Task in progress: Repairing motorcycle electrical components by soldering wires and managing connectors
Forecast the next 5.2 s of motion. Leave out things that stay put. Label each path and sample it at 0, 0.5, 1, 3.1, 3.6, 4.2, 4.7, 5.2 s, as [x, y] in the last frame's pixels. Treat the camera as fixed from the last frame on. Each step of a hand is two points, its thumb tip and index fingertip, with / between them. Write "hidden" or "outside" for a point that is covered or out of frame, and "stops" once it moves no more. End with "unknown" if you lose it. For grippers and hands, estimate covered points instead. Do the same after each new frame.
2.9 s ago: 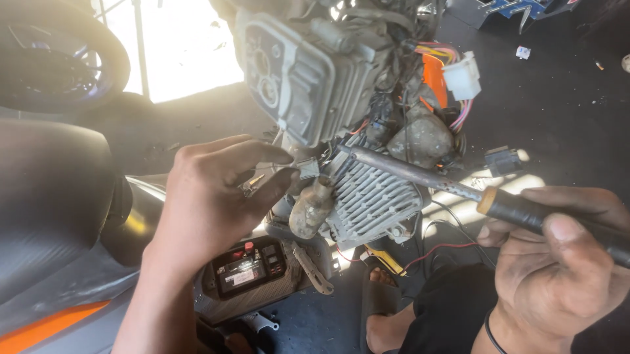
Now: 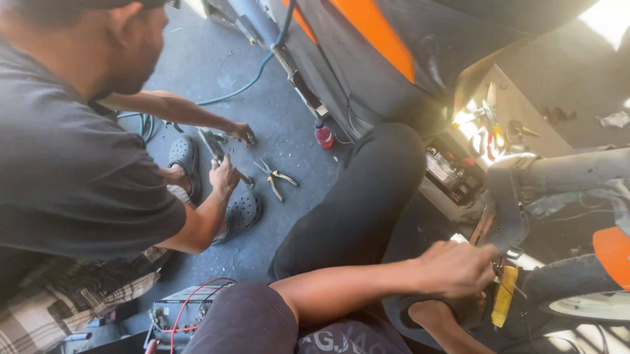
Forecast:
short piece of solder wire: [512, 286] [503, 300] [478, 245] hidden hidden hidden hidden hidden
left hand: [488, 269]/[481, 265] [466, 285]/[480, 281] [467, 236]/[455, 239] unknown

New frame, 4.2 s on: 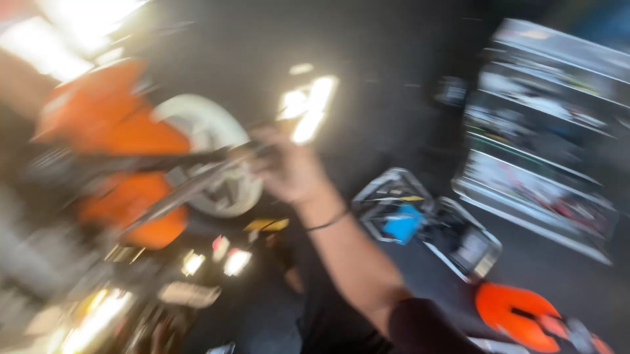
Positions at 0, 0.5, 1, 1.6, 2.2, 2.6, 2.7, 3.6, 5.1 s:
soldering iron with black and yellow handle: [212, 173] [229, 157] [228, 191] [253, 186] [254, 189] [253, 190] [254, 190] [252, 191] [209, 348]
left hand: [178, 339]/[181, 314] outside outside outside outside outside outside outside outside
right hand: [253, 136]/[244, 137] [247, 135]/[229, 140] [238, 162]/[230, 169] [264, 156]/[259, 167] [263, 160]/[261, 169] [263, 161]/[260, 169] [264, 161]/[261, 169] [261, 162]/[257, 170] [210, 344]/[215, 340]

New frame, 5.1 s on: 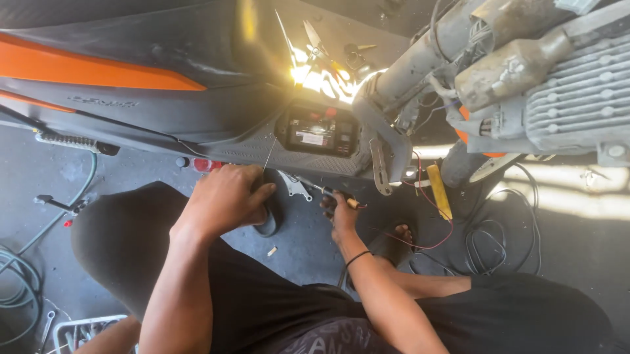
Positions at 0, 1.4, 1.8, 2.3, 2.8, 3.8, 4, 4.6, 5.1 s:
soldering iron with black and yellow handle: [327, 193] [309, 186] [303, 188] hidden hidden hidden hidden hidden hidden
short piece of solder wire: [269, 155] [230, 161] [230, 159] [221, 158] [225, 158] [240, 154] [241, 153] hidden hidden
yellow power strip: [439, 192] [439, 192] [439, 192] [439, 192] [439, 192] [439, 192] [439, 192] [439, 192] [437, 204]
left hand: [272, 193]/[253, 200] [237, 195]/[215, 208] [236, 197]/[218, 208] [226, 195]/[210, 205] [230, 196]/[214, 207] [250, 192]/[223, 205] [252, 192]/[223, 206] [289, 227]/[273, 232] [369, 223]/[361, 223]
right hand: [331, 193]/[334, 196] [304, 182]/[307, 179] [306, 185]/[313, 186] [312, 180]/[315, 179] [320, 169]/[320, 168] [318, 177]/[319, 173] [321, 171]/[323, 169] [326, 204]/[329, 207] [454, 212]/[457, 218]

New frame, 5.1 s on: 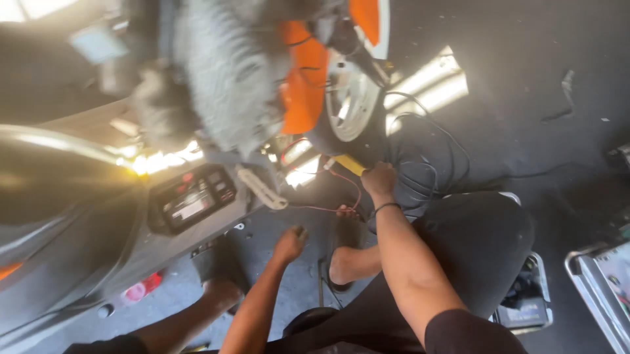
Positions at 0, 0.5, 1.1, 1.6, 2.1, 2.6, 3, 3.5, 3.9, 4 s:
white plug with red cord: [330, 163] [329, 166] [328, 170] [316, 187] [314, 198] [303, 218] [307, 203] stops
left hand: [306, 226]/[303, 229] [328, 170]/[321, 164] [331, 170]/[325, 165] [316, 188]/[310, 183] [310, 237]/[309, 237] [150, 233]/[153, 230] [131, 242]/[142, 239] [127, 243]/[133, 239] [131, 198]/[131, 191] [136, 172]/[139, 166]
right hand: [360, 167]/[370, 168] [342, 155]/[350, 152] [339, 147]/[350, 168] [350, 149]/[363, 161] [358, 171]/[372, 169] [300, 220]/[307, 216] [305, 237]/[312, 234] [184, 185]/[193, 175] [169, 143]/[176, 146] [165, 140]/[174, 145]

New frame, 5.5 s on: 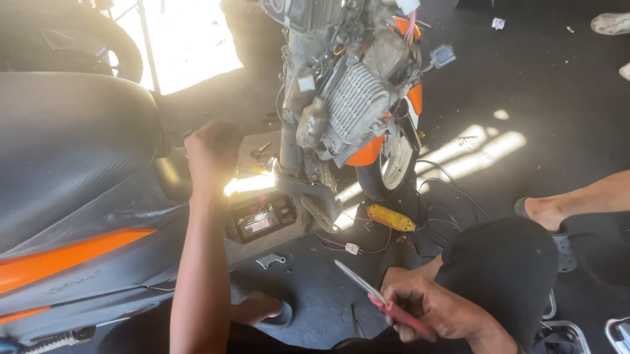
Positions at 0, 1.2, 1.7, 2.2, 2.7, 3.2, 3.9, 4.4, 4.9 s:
red-handled scissors: [382, 302] [382, 135] [400, 152] [417, 185] [441, 178] [475, 183] [505, 202] [549, 184] [538, 177]
left hand: [241, 131]/[242, 134] [313, 85]/[305, 70] unknown
right hand: [392, 328]/[389, 319] [379, 178]/[389, 178] [408, 200]/[402, 188] [402, 206]/[423, 196] [426, 212]/[477, 211] [457, 219]/[504, 221] [524, 249]/[547, 245] [553, 211]/[579, 218] [542, 203]/[558, 204]

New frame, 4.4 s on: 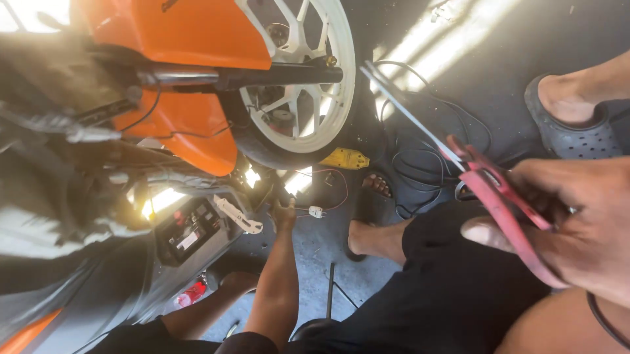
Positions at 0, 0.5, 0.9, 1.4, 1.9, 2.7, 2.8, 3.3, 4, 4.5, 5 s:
red-handled scissors: [469, 167] [458, 147] [417, 137] [498, 90] [469, 159] [79, 260] [32, 228] [136, 220] [115, 222] [89, 210] [64, 204]
left hand: [292, 198]/[276, 193] [308, 198]/[299, 189] [313, 203]/[300, 185] [330, 214]/[316, 196] [333, 246]/[322, 212] outside outside outside outside outside outside
right hand: [462, 232]/[517, 231] [453, 208]/[490, 198] [416, 202]/[453, 215] [507, 189]/[525, 177] [458, 249]/[417, 132] [137, 319]/[153, 323] [85, 302]/[109, 274] [144, 238]/[157, 272] [121, 284]/[138, 251] [105, 274]/[136, 266] [92, 262]/[113, 266]

